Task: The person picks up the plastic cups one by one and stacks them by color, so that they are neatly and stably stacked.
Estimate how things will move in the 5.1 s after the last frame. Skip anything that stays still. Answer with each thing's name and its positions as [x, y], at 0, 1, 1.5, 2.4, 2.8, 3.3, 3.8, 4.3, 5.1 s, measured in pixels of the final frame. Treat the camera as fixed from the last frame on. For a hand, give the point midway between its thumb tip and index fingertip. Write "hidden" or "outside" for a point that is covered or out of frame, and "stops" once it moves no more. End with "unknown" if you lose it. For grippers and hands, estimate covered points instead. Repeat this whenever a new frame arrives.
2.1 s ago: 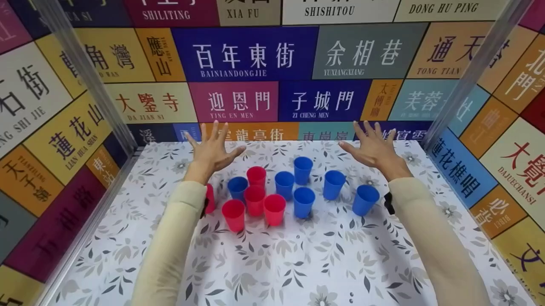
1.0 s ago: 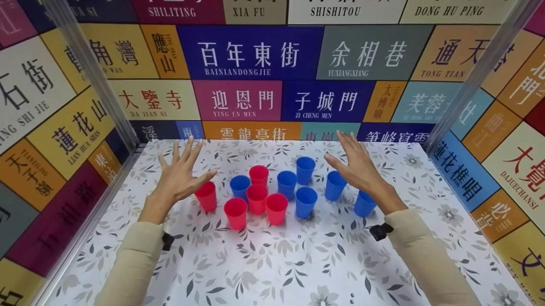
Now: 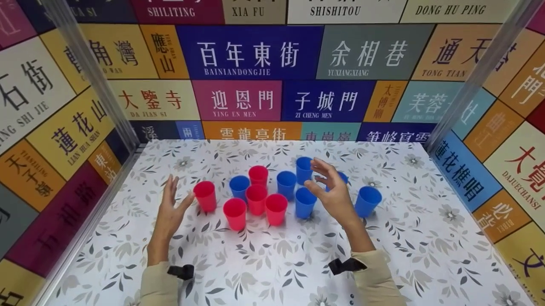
red plastic cup: [276, 209] [276, 209] [276, 209] [276, 208] [276, 208] [275, 202] [272, 198] [257, 191] [233, 182]
left hand: [188, 180] [203, 184] [205, 185] [211, 187] [209, 188] [209, 188] [214, 190] stops
right hand: [316, 167] [289, 179] [274, 191] [278, 196] [278, 197] [277, 191] [274, 188] [259, 181] [236, 169]

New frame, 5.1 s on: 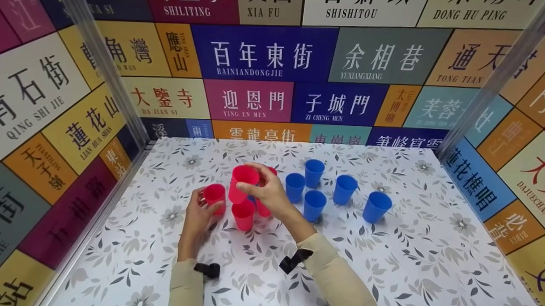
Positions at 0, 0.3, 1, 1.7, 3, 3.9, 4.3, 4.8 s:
red plastic cup: [243, 182] [232, 182] [221, 175] [216, 180] [215, 192] stops
right hand: [246, 169] [236, 168] [224, 161] [218, 167] [242, 179] [256, 202] [257, 206] [253, 207]

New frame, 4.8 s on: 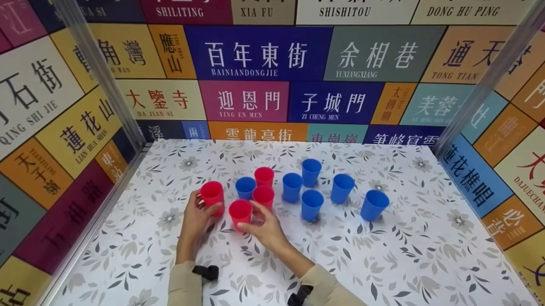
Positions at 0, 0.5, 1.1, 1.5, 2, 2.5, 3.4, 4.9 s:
red plastic cup: [240, 215] [240, 214] [240, 214] [237, 210] [230, 198] [225, 182] [211, 169] [212, 190]
right hand: [250, 208] [248, 205] [244, 205] [241, 202] [234, 190] [229, 174] [215, 161] [228, 164]

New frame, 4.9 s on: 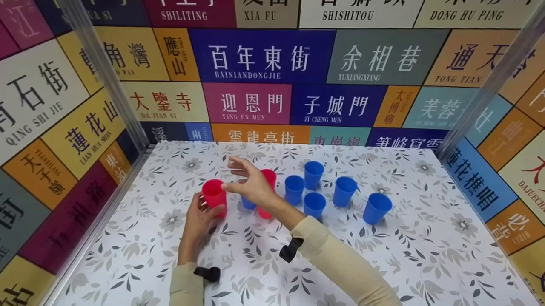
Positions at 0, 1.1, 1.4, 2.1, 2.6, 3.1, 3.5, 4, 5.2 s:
red plastic cup: [265, 212] [265, 212] [265, 212] [265, 212] [265, 202] [266, 201] [266, 203] [264, 199] [242, 190]
right hand: [231, 166] [271, 184] [272, 188] [274, 191] [272, 192] [271, 190] [272, 190] [269, 185] [246, 178]

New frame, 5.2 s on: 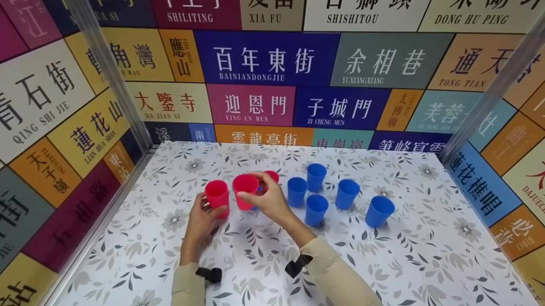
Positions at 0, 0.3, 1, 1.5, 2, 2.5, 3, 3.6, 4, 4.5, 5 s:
red plastic cup: [245, 190] [237, 187] [219, 177] [217, 175] [217, 179] [216, 189] stops
right hand: [249, 179] [241, 175] [222, 165] [219, 161] [220, 166] [235, 167] [260, 157] [274, 159] [273, 163] [271, 167] [270, 168]

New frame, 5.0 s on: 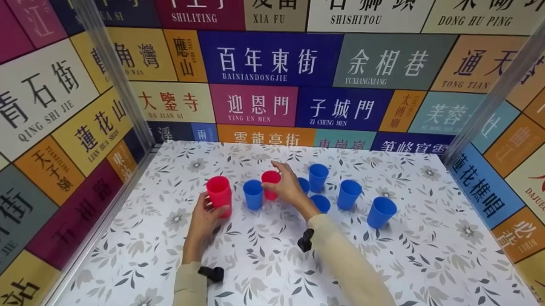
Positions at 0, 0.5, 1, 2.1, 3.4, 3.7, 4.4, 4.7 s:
red plastic cup: [271, 184] [271, 184] [271, 184] [270, 182] [269, 171] [263, 167] [233, 162] [223, 162]
right hand: [272, 168] [275, 167] [277, 169] [278, 172] [276, 161] [270, 156] [240, 152] [229, 154]

